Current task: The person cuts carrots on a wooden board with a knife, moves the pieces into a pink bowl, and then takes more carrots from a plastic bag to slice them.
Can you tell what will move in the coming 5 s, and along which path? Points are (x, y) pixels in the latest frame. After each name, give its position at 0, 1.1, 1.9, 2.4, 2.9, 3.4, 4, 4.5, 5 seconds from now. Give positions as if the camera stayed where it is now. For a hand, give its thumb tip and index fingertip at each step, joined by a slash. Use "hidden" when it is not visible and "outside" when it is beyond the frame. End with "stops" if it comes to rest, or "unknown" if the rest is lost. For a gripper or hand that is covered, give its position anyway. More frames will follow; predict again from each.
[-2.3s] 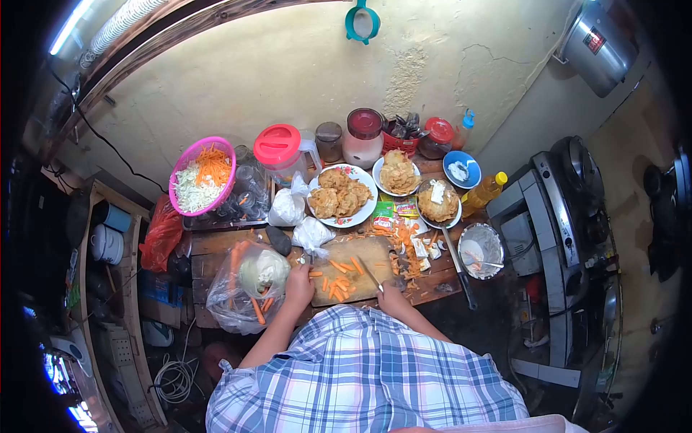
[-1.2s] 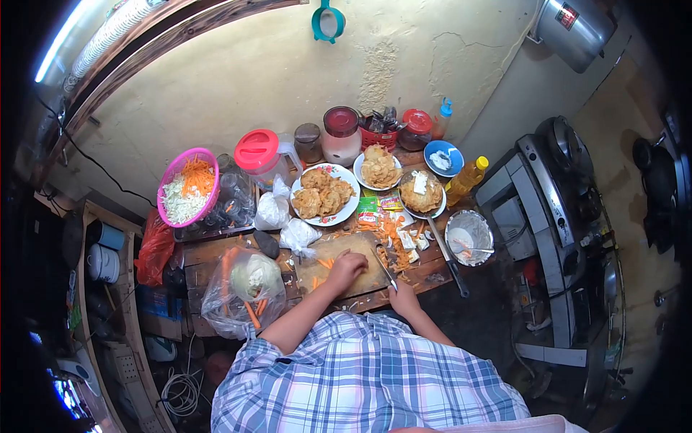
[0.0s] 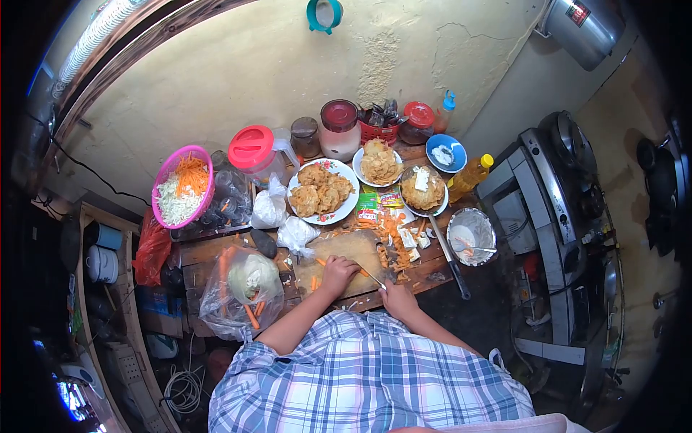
left hand: (358, 272)/(358, 270) (356, 273)/(356, 271) (356, 273)/(355, 271) (356, 274)/(355, 272) (357, 274)/(355, 272) (357, 274)/(354, 272) (357, 274)/(354, 272) (356, 274)/(353, 273) (327, 269)/(330, 261)
right hand: (381, 290)/(387, 288) (374, 287)/(381, 286) (373, 289)/(380, 288) (374, 289)/(381, 289) (369, 287)/(376, 287) stops

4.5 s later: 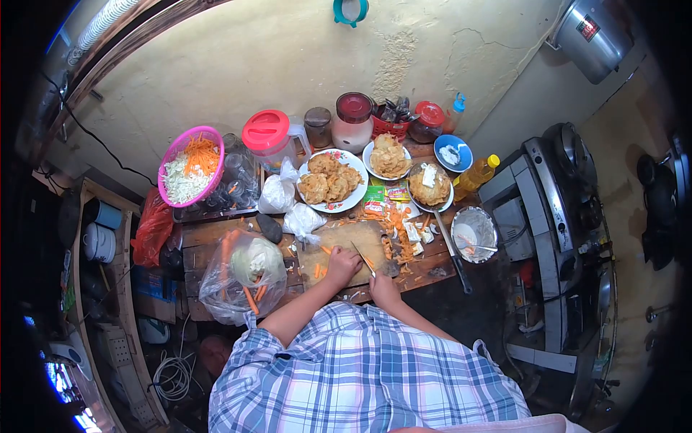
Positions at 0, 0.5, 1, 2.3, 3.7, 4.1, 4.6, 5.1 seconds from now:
left hand: (361, 263)/(358, 262) (332, 256)/(336, 249) (344, 255)/(344, 253) (360, 266)/(360, 263) stops

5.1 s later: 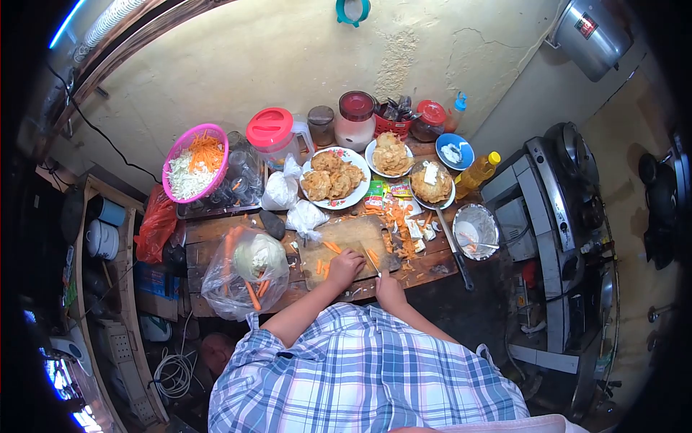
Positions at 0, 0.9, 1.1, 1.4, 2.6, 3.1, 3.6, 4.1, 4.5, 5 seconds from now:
left hand: (364, 264)/(363, 261) (363, 265)/(361, 262) (366, 264)/(363, 258) (351, 250)/(352, 241) (363, 264)/(363, 260) stops

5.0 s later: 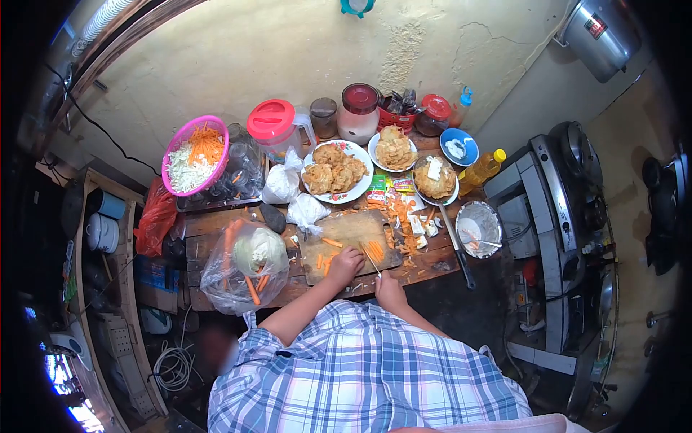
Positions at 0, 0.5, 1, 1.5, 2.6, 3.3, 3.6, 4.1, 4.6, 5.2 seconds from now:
kitchen knife: (372, 262) (370, 262) (372, 258) (389, 268) (378, 265) (373, 266) (369, 263) stops
long carrot slice: (332, 242) (332, 242) (332, 242) (332, 242) (361, 258) stops
left hand: (363, 263)/(363, 259) (363, 262)/(362, 258) (366, 260)/(364, 257) (382, 274)/(385, 252) (360, 263)/(363, 258) stops
right hand: (377, 278)/(383, 279) (373, 276)/(379, 278) (377, 275)/(384, 276) (393, 275)/(399, 275) (386, 277)/(388, 280) (378, 278)/(382, 282) (373, 274)/(378, 277) stops

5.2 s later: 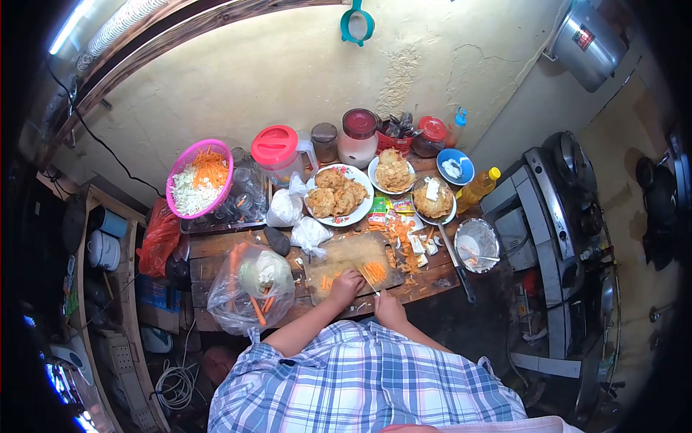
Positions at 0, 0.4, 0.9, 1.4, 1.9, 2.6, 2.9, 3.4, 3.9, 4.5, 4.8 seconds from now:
left hand: (363, 283)/(362, 280) (363, 283)/(363, 280) (336, 269)/(338, 259) (339, 276)/(338, 273) (329, 272)/(331, 268) (356, 277)/(356, 272) (356, 281)/(360, 276) (352, 283)/(360, 276) stops

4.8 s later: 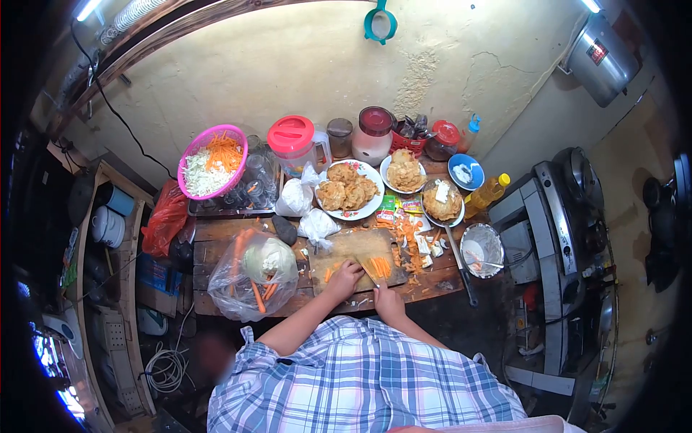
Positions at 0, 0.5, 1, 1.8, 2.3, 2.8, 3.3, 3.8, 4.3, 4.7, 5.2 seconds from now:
kitchen knife: (369, 275) (370, 276) (381, 269) (377, 280) (382, 281) (385, 277) (379, 282) (376, 281) (377, 279) stops
left hand: (357, 280)/(364, 271) (357, 279)/(364, 271) (360, 273)/(369, 264) (343, 274)/(342, 272) (357, 258)/(358, 256) (368, 272)/(368, 270) (364, 270)/(364, 268) (362, 270)/(360, 268) stops

